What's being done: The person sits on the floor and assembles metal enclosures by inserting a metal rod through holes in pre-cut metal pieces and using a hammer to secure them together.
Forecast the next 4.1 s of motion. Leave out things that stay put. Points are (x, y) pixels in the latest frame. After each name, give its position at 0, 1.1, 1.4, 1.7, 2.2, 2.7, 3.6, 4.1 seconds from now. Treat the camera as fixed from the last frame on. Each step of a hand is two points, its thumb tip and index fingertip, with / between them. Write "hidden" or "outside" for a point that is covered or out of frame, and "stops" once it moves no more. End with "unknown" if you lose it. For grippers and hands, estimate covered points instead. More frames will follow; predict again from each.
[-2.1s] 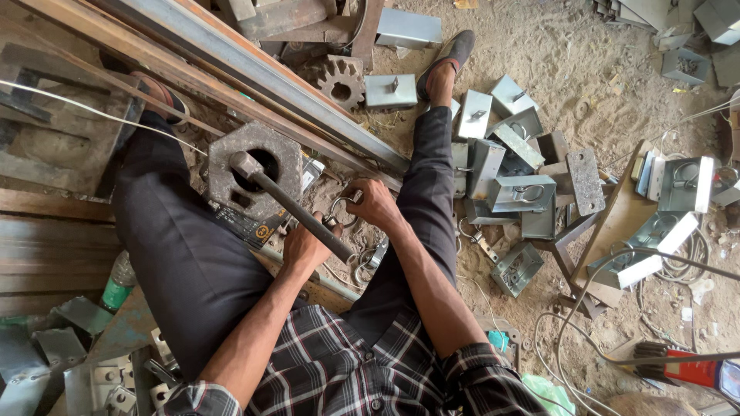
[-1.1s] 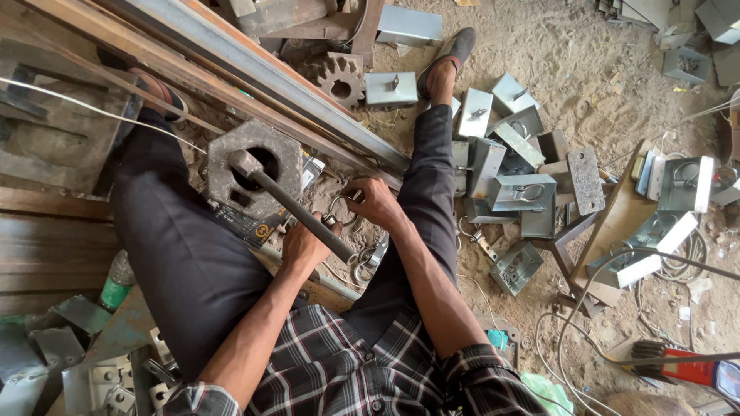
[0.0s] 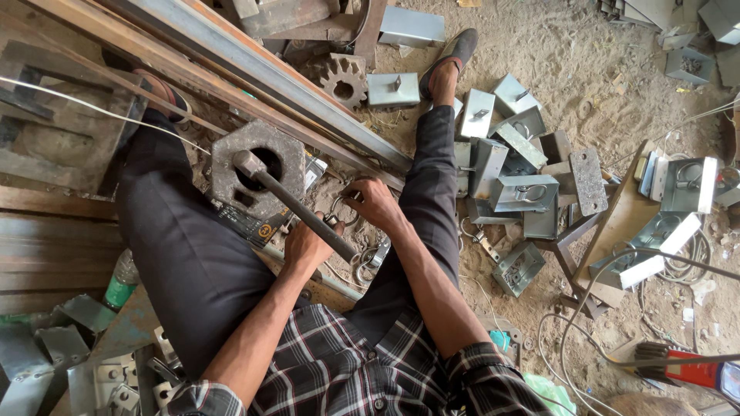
ball-peen hammer: (286, 198) (286, 198) (286, 198) (286, 198) (286, 198) (284, 186) (302, 178) (306, 186)
metal latch strap with ring: (335, 217) (337, 217) (346, 183) (365, 113) (181, 199) (225, 189) (224, 188) (223, 197)
left hand: (340, 225)/(320, 226) (340, 223)/(324, 217) (349, 229)/(334, 202) (353, 281)/(368, 261) (206, 219)/(170, 170) (236, 197)/(213, 175) (234, 238)/(189, 198) (229, 240)/(196, 210)
right hand: (345, 202)/(343, 193) (343, 181)/(349, 198) (372, 161)/(375, 166) (400, 168)/(402, 179) (280, 212)/(288, 167) (291, 208)/(304, 204) (310, 197)/(325, 194) (317, 209)/(305, 177)

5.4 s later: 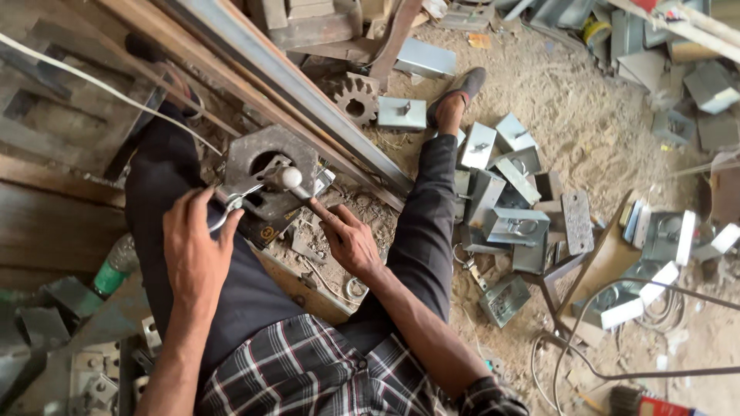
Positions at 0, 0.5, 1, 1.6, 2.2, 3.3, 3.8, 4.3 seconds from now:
ball-peen hammer: (312, 202) (321, 192) (327, 208) (330, 181) (297, 210) (277, 216) (308, 219) (312, 218)
metal latch strap with ring: (239, 198) (245, 194) (244, 206) (251, 197) (248, 213) (241, 216) (233, 219) (247, 216)
left hand: (239, 212)/(208, 190) (252, 219)/(218, 193) (242, 237)/(218, 205) (238, 236)/(219, 214) (248, 244)/(222, 210) (257, 250)/(218, 220) (235, 231)/(213, 214) (244, 241)/(216, 215)
right hand: (324, 226)/(313, 198) (327, 217)/(320, 190) (332, 223)/(326, 196) (351, 208)/(363, 183) (322, 232)/(313, 201) (310, 231)/(299, 200) (321, 236)/(317, 209) (322, 234)/(318, 206)

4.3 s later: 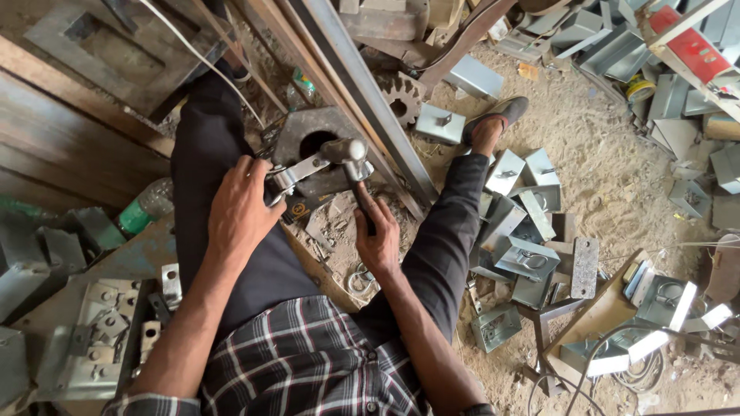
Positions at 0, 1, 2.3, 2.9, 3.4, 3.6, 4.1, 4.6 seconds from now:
ball-peen hammer: (361, 191) (363, 188) (351, 176) (373, 188) (360, 183) (356, 175) stops
metal latch strap with ring: (293, 176) (298, 160) (296, 165) (290, 164) (160, 260) (148, 324) hidden hidden
left hand: (283, 199)/(266, 167) (293, 188)/(262, 163) (295, 188)/(275, 157) (294, 183)/(270, 145) (159, 303)/(119, 277) (160, 371)/(103, 337) (290, 177)/(288, 159) (305, 150)/(313, 134)
right hand: (356, 211)/(361, 183) (360, 210)/(366, 180) (357, 205)/(354, 172) (370, 206)/(378, 182) (363, 207)/(362, 181) (367, 202)/(359, 174) (362, 199)/(366, 167) (357, 198)/(365, 168)

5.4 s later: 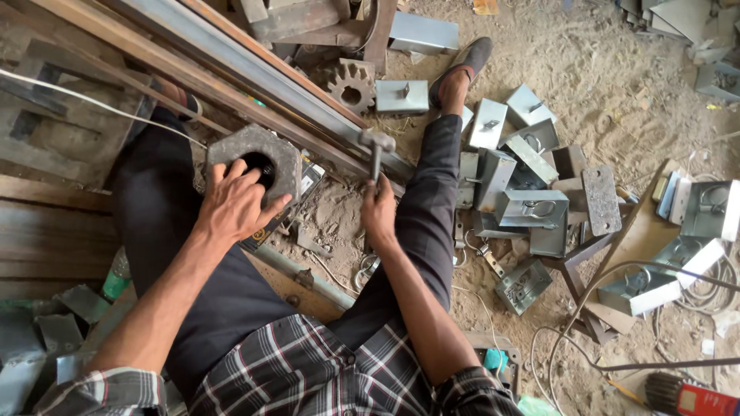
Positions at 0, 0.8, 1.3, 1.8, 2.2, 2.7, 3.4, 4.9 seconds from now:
ball-peen hammer: (376, 173) (382, 190) (381, 187) (373, 190) (371, 196) (382, 194) (382, 208) (278, 199)
small bent metal bracket: hidden hidden (216, 216) (30, 399) (40, 395) (40, 384) (108, 360) hidden
left hand: (288, 195)/(254, 198) (284, 198)/(257, 202) (210, 224)/(185, 207) (46, 371)/(43, 364) (46, 394)/(35, 381) (59, 394)/(41, 379) (119, 377)/(105, 370) (225, 341)/(188, 300)
right hand: (371, 181)/(377, 173) (380, 190)/(378, 188) (377, 194)/(373, 192) (370, 193)/(368, 194) (369, 187)/(371, 192) (382, 185)/(379, 186) (382, 196)/(382, 200) (282, 225)/(278, 179)

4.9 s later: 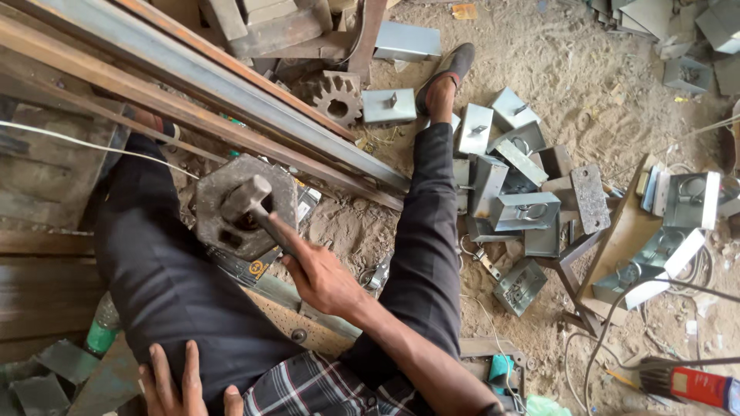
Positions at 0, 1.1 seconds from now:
left hand: (234, 383)/(192, 345) (202, 282)/(172, 254)
right hand: (283, 261)/(276, 215) (288, 303)/(274, 263)

